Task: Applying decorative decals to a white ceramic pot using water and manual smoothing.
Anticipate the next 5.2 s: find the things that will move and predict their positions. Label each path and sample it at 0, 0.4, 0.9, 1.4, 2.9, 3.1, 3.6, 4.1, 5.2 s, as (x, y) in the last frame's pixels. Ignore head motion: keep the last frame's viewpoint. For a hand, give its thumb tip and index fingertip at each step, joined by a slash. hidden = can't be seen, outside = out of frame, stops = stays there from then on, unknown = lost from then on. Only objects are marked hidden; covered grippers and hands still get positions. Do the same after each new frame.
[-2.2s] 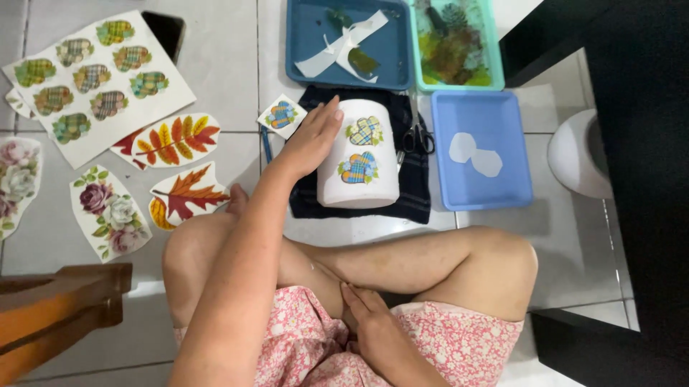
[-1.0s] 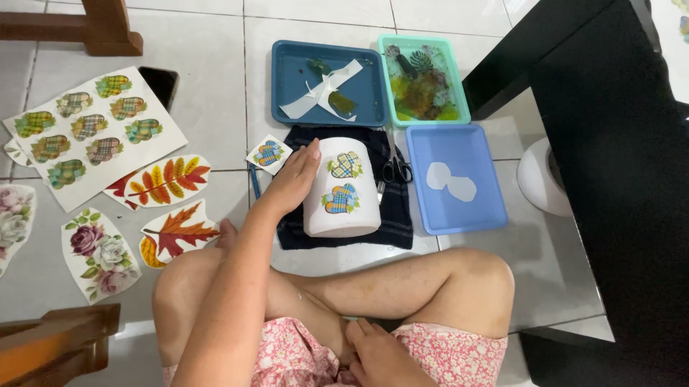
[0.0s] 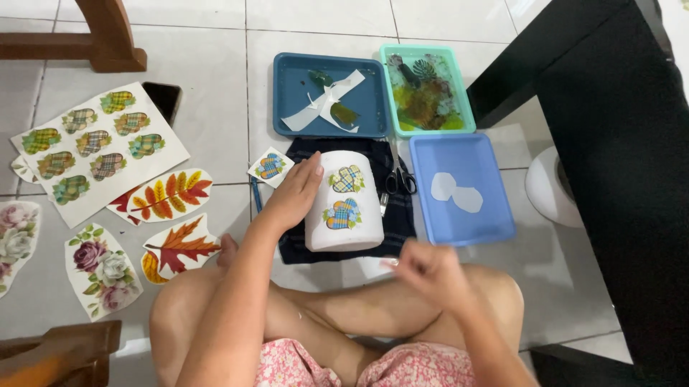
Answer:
white ceramic pot with plaid pumpkin decals: (344, 201) (347, 198) (348, 196) (347, 196) (347, 196) (347, 194) (346, 196) (346, 197) (354, 230)
left hand: (323, 166)/(319, 153) (326, 166)/(317, 147) (335, 176)/(341, 168) (338, 182)/(346, 172) (339, 188)/(324, 146) (337, 183)/(351, 174) (334, 184)/(348, 169) (342, 209)/(337, 147) (350, 182)/(339, 195)
right hand: (388, 268)/(403, 275) (414, 170)/(409, 172) (385, 185)/(382, 173) (375, 191)/(365, 180) (379, 191)/(382, 164) (376, 192)/(366, 174) (374, 195)/(362, 176) (359, 210)/(369, 161) (380, 193)/(367, 235)

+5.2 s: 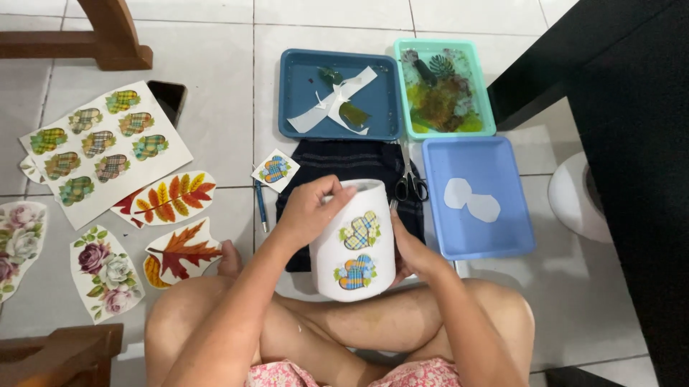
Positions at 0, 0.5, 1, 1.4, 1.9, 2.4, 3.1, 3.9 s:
white ceramic pot with plaid pumpkin decals: (355, 241) (347, 211) (347, 213) (352, 211) stops
left hand: (351, 191)/(340, 204) (346, 179)/(336, 188) (362, 218)/(339, 182) (362, 213)/(350, 182) (362, 224)/(354, 164) (350, 233)/(351, 152) (346, 242)/(350, 153) (350, 203)/(348, 167)
right hand: (384, 203)/(370, 244) (398, 192)/(373, 208) (383, 214)/(399, 167) (372, 215)/(395, 168) (368, 227)/(396, 163) (353, 249)/(404, 157) (356, 244)/(402, 156) (374, 211)/(396, 164)

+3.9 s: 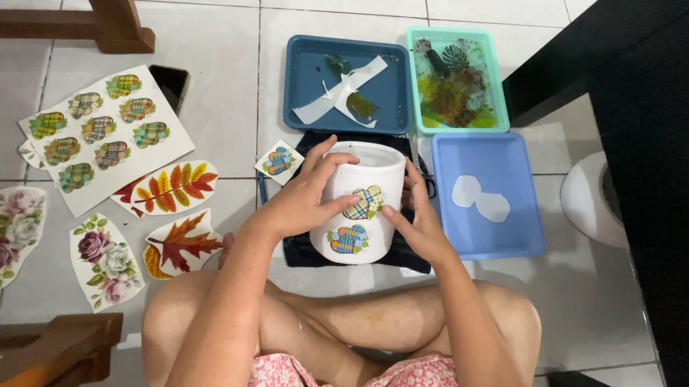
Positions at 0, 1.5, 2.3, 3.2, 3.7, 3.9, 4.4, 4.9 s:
left hand: (357, 201)/(357, 162) (350, 238)/(355, 154) (343, 171)/(344, 167) (359, 199)/(348, 177) (354, 177)/(344, 162) (370, 217)/(343, 158) (367, 226)/(344, 158) (367, 209)/(351, 176)
right hand: (381, 209)/(407, 160) (361, 239)/(407, 154) (452, 218)/(463, 217) (350, 202)/(352, 214) (374, 232)/(401, 184) (371, 228)/(399, 180) (375, 220)/(398, 183) (386, 212)/(408, 178)

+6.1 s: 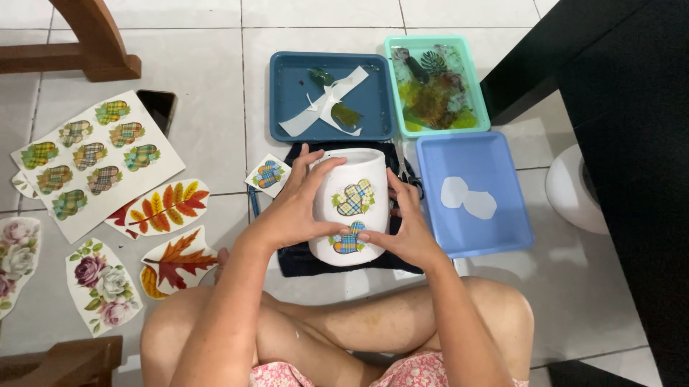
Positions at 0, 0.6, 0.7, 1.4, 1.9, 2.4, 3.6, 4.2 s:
left hand: (348, 234)/(344, 160) (328, 173)/(336, 163) (321, 171)/(331, 165) (315, 169)/(325, 159) (343, 188)/(327, 155) (340, 188)/(326, 155) (360, 223)/(330, 154) (359, 216)/(329, 149)
right hand: (357, 238)/(390, 171) (395, 194)/(390, 173) (398, 195)/(387, 185) (390, 201)/(386, 194) (347, 228)/(356, 214) (364, 217)/(368, 206) (339, 196)/(341, 217) (376, 205)/(371, 185)

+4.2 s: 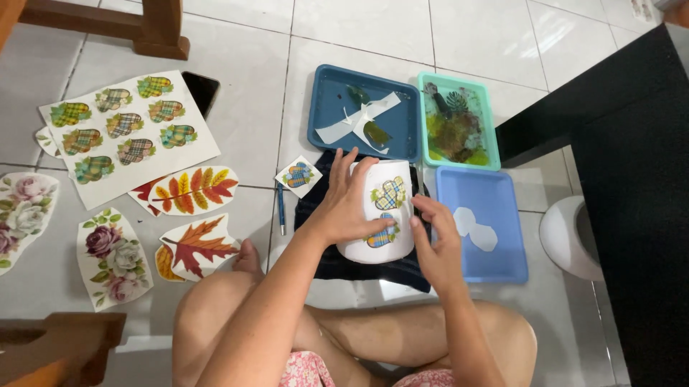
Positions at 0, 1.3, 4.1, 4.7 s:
left hand: (395, 226)/(377, 161) (387, 192)/(384, 174) (347, 214)/(326, 200) (382, 204)/(377, 192)
right hand: (414, 218)/(413, 200) (389, 230)/(403, 193) (398, 215)/(397, 188) (407, 211)/(420, 178)

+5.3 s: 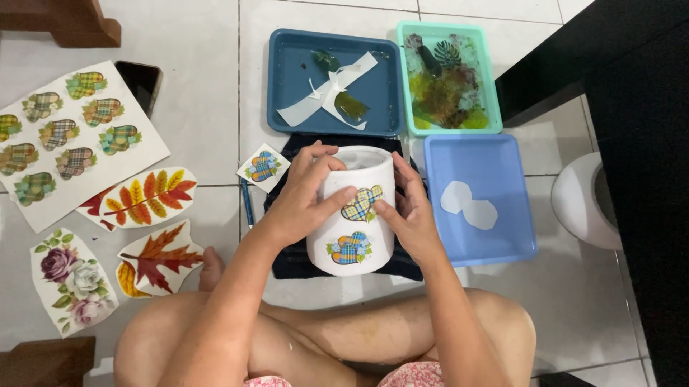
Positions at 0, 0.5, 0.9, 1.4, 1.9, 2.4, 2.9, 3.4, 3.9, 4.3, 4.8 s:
left hand: (355, 195)/(344, 177) (343, 178)/(339, 159) (344, 235)/(338, 149) (344, 179)/(335, 148) (352, 198)/(349, 160) (354, 196)/(348, 167) (351, 242)/(349, 156) (350, 237)/(349, 157) (352, 197)/(349, 161) (358, 204)/(355, 164) (358, 180)/(341, 168)
right hand: (373, 202)/(393, 156) (367, 215)/(387, 158) (355, 244)/(386, 158) (392, 194)/(387, 158) (369, 200)/(402, 155) (369, 198)/(399, 155) (357, 241)/(403, 148) (357, 234)/(404, 149) (380, 193)/(398, 152) (384, 183)/(402, 159) (359, 203)/(392, 155)

